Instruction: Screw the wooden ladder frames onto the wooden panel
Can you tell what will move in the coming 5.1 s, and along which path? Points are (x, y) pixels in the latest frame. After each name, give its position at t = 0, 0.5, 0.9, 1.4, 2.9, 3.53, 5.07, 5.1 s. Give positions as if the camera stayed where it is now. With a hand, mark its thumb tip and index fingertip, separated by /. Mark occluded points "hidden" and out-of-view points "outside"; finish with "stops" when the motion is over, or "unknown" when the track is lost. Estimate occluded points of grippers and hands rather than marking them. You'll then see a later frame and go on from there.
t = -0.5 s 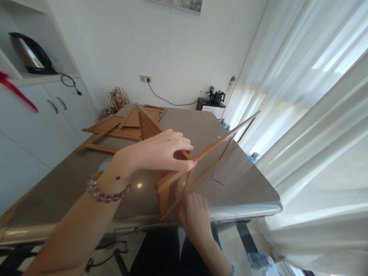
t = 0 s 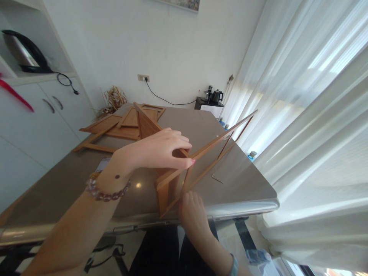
left hand: (193, 162)/(176, 159) (193, 161)/(179, 159) (193, 162)/(177, 159) (193, 162)/(177, 160) (188, 142)/(181, 154) (184, 142)/(176, 156) stops
right hand: (186, 202)/(182, 203) (198, 197)/(197, 201) (226, 173)/(227, 176) (223, 174)/(225, 176) (217, 130)/(205, 138) (208, 132)/(197, 142) (212, 136)/(198, 143) (211, 136)/(198, 143)

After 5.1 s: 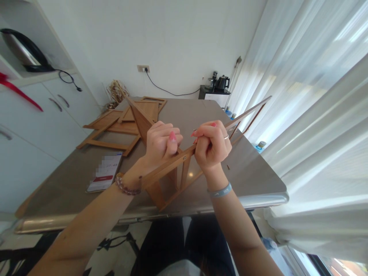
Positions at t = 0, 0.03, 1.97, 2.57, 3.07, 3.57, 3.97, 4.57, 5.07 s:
right hand: (208, 129)/(192, 137) (208, 129)/(192, 137) (206, 131)/(191, 136) (206, 131)/(191, 136) (205, 131)/(191, 136) (204, 132)/(189, 135) (202, 132)/(189, 136) (212, 127)/(202, 125) (201, 173)/(209, 183)

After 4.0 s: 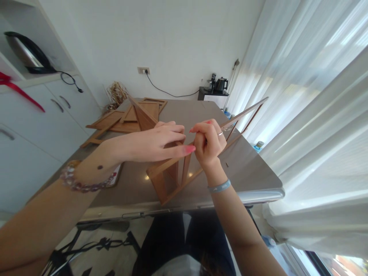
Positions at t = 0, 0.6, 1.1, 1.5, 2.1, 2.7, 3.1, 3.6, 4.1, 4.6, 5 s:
wooden ladder frame: (205, 151) (207, 152) (206, 150) (205, 147) (204, 145) (203, 146) (202, 146) (202, 147) (200, 148) (196, 145) (198, 144)
wooden panel: (149, 129) (148, 128) (149, 128) (150, 127) (150, 126) (148, 127) (146, 127) (144, 128) (141, 128) stops
metal hex key: hidden hidden (193, 161) (191, 158) (191, 157) (190, 156) hidden hidden hidden hidden (182, 161)
left hand: (193, 150)/(179, 154) (183, 157)/(175, 151) (184, 157)/(174, 151) (183, 157)/(172, 151) (184, 158)/(171, 151) (187, 157)/(172, 152) (187, 157)/(173, 152) (188, 155)/(174, 152) stops
right hand: (202, 128)/(190, 132) (210, 124)/(202, 122) (201, 165)/(208, 172) (196, 160)/(196, 169) (192, 158)/(191, 169) (190, 160)/(192, 161) (191, 154)/(197, 156) (187, 154)/(181, 178) (185, 155)/(189, 173) (188, 156)/(199, 174) (187, 147)/(190, 177)

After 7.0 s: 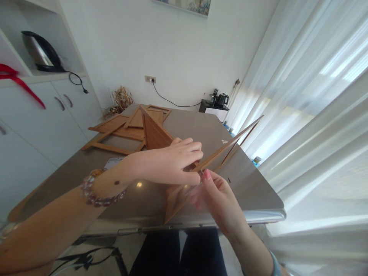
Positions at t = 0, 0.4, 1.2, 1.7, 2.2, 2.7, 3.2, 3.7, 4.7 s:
metal hex key: (202, 174) (202, 175) (202, 178) (202, 179) (208, 175) (204, 174) (199, 181) (204, 175) (215, 163)
right hand: (205, 169)/(199, 191) (202, 177)/(208, 180) (208, 182)/(202, 184) (210, 169)/(208, 176) (211, 171)/(203, 188) (204, 175)/(210, 184) (202, 174)/(195, 196) (199, 179)/(205, 180) (207, 169)/(211, 189)

